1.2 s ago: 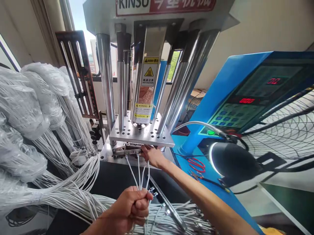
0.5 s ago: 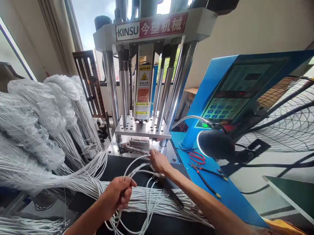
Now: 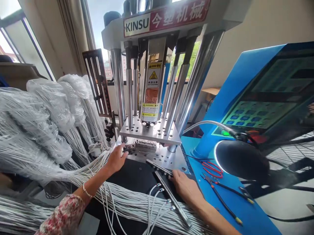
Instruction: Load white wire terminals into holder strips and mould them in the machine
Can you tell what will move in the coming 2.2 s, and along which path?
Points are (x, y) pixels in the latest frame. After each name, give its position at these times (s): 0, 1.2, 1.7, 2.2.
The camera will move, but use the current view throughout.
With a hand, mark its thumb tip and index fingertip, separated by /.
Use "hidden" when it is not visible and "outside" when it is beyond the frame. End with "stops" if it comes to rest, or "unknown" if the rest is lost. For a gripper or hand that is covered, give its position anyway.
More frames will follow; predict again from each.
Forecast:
metal holder strip: (160, 168) (166, 173) stops
metal holder strip: (173, 198) (154, 145) hidden hidden
small bunch of white wires: (152, 209) (147, 165) (146, 159) (146, 160)
left hand: (127, 154)/(125, 145) (150, 158)/(156, 163) (148, 145)/(153, 149) (143, 144)/(143, 143)
right hand: (172, 177)/(173, 178) (153, 146)/(155, 150) unknown

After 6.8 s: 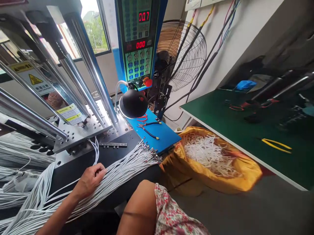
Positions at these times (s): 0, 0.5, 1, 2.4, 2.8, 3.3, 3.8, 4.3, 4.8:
metal holder strip: (113, 145) (113, 145) (113, 145) (113, 145) (111, 148) (106, 160) (104, 164) stops
small bunch of white wires: hidden (101, 167) (99, 165) (100, 225) (102, 216) (101, 214) (104, 216) (104, 216) (103, 213)
left hand: (106, 170)/(103, 178) (101, 165)/(100, 172) (99, 167)/(96, 173) (113, 183)/(115, 194) (108, 179)/(113, 181) (104, 175)/(108, 180) (109, 174)/(111, 181) (108, 174)/(110, 182) unknown

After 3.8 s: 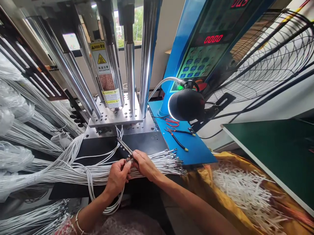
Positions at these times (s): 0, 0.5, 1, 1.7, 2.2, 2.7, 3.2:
small bunch of white wires: (121, 193) (121, 193) (121, 191) (120, 188) stops

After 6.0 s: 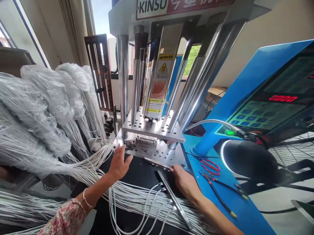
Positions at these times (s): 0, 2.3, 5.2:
metal holder strip: (158, 164) (165, 170) (165, 170)
left hand: (130, 154)/(127, 145) (146, 142)/(146, 137) unknown

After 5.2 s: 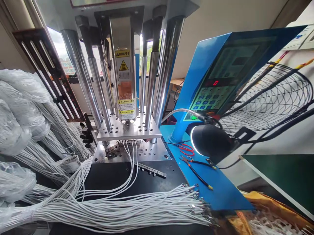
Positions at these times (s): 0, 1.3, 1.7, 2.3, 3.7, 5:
metal holder strip: (152, 170) (152, 170) (152, 170) (152, 170) (152, 170) (145, 181)
small bunch of white wires: hidden hidden (145, 198) (143, 180) outside outside

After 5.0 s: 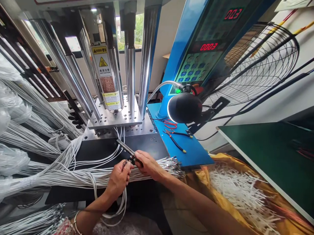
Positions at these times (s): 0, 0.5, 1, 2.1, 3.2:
small bunch of white wires: (124, 197) (126, 195) (126, 193) (122, 192) (124, 191)
left hand: (132, 161)/(133, 167) (134, 161)/(135, 169) (133, 160)/(133, 167) (120, 154)/(123, 159) (120, 155)/(119, 157)

